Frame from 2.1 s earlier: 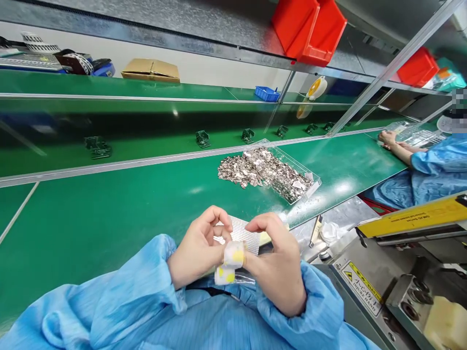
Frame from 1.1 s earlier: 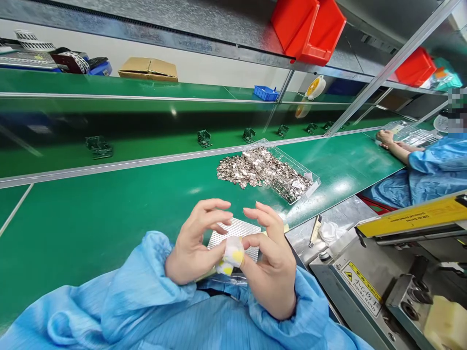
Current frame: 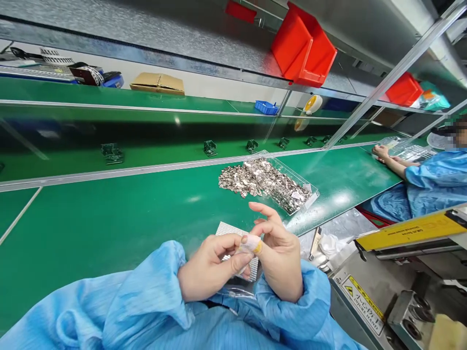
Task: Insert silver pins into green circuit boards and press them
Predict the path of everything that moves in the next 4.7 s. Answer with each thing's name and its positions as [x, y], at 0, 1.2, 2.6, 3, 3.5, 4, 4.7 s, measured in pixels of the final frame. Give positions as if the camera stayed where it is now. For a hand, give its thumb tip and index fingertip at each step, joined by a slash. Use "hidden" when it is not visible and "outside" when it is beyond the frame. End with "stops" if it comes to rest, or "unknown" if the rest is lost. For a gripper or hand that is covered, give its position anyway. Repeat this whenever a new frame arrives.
white tape strip with yellow patches: [250, 246] [240, 287] [225, 272] [233, 274] [238, 246] [228, 262] [232, 271]
left hand: [254, 257]/[252, 266] [221, 266]/[259, 274] [237, 259]/[233, 284] [234, 267]/[251, 264] [240, 269]/[241, 274] [238, 270]/[237, 273] [234, 273]/[224, 296]
right hand: [244, 233]/[249, 241] [246, 262]/[250, 218] [244, 246]/[240, 228] [240, 253]/[247, 220] [239, 245]/[248, 218] [245, 247]/[241, 254] [236, 249]/[232, 262]

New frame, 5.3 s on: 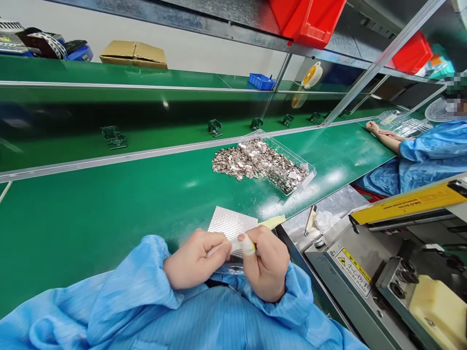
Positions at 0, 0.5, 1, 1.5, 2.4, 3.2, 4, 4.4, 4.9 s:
white tape strip with yellow patches: [237, 248] [239, 244] [242, 240] [240, 243] [232, 252] [233, 255] [238, 255] [238, 247] [318, 327]
left hand: [232, 245]/[221, 264] [212, 209]/[201, 227] [239, 246]/[236, 239] [244, 247]/[236, 251] [247, 255]/[238, 243] [250, 259]/[237, 252] [247, 256]/[247, 250] [234, 213]/[252, 216] [272, 256]/[278, 251]

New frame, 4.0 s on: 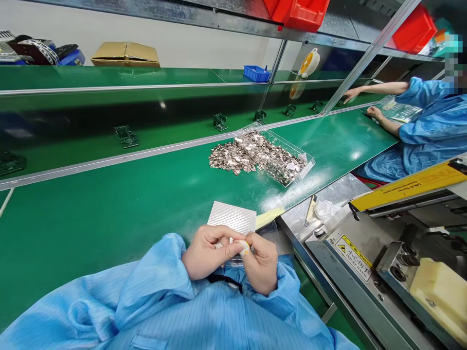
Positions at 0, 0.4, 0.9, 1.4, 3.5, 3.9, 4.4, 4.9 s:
white tape strip with yellow patches: [235, 247] [233, 238] [318, 312] outside hidden hidden hidden hidden
green circuit board: [126, 136] [126, 136] [126, 136] [126, 136] [126, 136] [126, 136] [144, 127] [182, 150]
small silver metal clip: hidden hidden hidden hidden hidden hidden [237, 173] [228, 178]
left hand: [243, 246]/[244, 242] [228, 205]/[247, 208] [269, 246]/[275, 240] [249, 263]/[257, 262] [193, 187]/[196, 180] [149, 134]/[127, 124] [159, 143]/[143, 133] [201, 165]/[187, 160]
right hand: [239, 240]/[241, 255] [238, 266]/[248, 224] [303, 306]/[308, 288] [318, 347]/[297, 337] unknown

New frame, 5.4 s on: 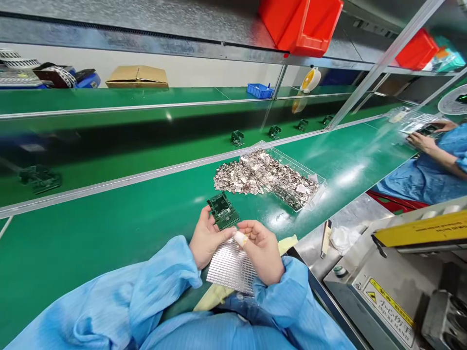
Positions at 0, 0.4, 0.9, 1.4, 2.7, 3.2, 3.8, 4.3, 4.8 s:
green circuit board: [223, 211] [225, 218] [236, 236] [237, 240] [235, 251] [237, 241] [247, 232] [245, 232] [249, 241]
small silver metal clip: [236, 229] [247, 236] [241, 242] [240, 245] [240, 255] hidden hidden hidden hidden
left hand: [237, 228]/[220, 207] [235, 235]/[224, 212] [237, 249]/[231, 223] [235, 245]/[233, 226] [233, 254]/[232, 237] [240, 249]/[237, 232] [244, 239]/[244, 223] [246, 237]/[242, 222] [248, 244]/[244, 229]
right hand: [233, 235]/[235, 229] [249, 238]/[248, 237] [246, 249]/[242, 242] [242, 249]/[241, 245] [237, 253]/[244, 254] [284, 281]/[276, 280] [260, 286]/[252, 295] [263, 289]/[254, 289] [273, 267]/[268, 260]

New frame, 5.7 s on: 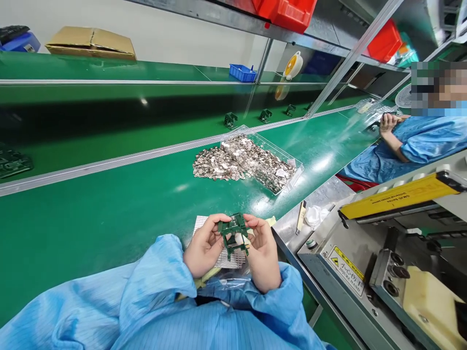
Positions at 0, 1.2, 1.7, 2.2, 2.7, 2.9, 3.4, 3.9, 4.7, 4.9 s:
green circuit board: [235, 234] outside outside outside hidden hidden hidden hidden hidden hidden
green circuit board: hidden [374, 264] [301, 275] [312, 267] [164, 134] [164, 131] [178, 127] stops
green circuit board: [15, 163] [15, 163] [15, 163] [15, 163] [15, 163] [15, 163] [15, 163] [43, 140] [219, 236] [218, 238]
small silver metal clip: hidden hidden hidden hidden hidden hidden hidden [223, 175] [227, 242] [226, 244]
left hand: [230, 235]/[231, 221] [441, 314]/[410, 256] [318, 299]/[322, 268] [325, 301]/[333, 270] [175, 137]/[162, 127] [170, 132]/[154, 123] [59, 159]/[5, 144] [92, 153]/[69, 146] [223, 246]/[220, 221] [222, 247]/[219, 222]
right hand: [241, 239]/[249, 225] outside outside unknown

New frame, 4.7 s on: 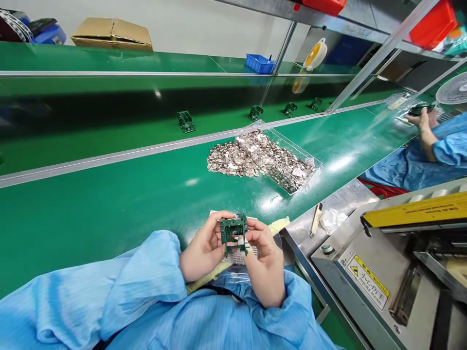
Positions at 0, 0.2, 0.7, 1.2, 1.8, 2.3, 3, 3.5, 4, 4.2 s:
green circuit board: [233, 233] [233, 236] [234, 239] [232, 238] [232, 239] [240, 246] [244, 218] [242, 219] [246, 229] [245, 228]
left hand: [238, 244]/[234, 219] [236, 245]/[233, 220] [231, 240]/[233, 224] [231, 238]/[230, 225] [235, 241]/[231, 226] [241, 248]/[238, 229] [248, 223]/[244, 207] [247, 222]/[242, 207] [246, 232]/[243, 216] [245, 232]/[243, 216]
right hand: [243, 246]/[241, 243] [243, 246]/[240, 244] [240, 245]/[240, 244] [236, 243]/[241, 241] [236, 244]/[242, 243] [265, 255]/[265, 250] [255, 259]/[247, 268] [259, 265]/[252, 264] [264, 250]/[263, 247] [253, 240]/[252, 237]

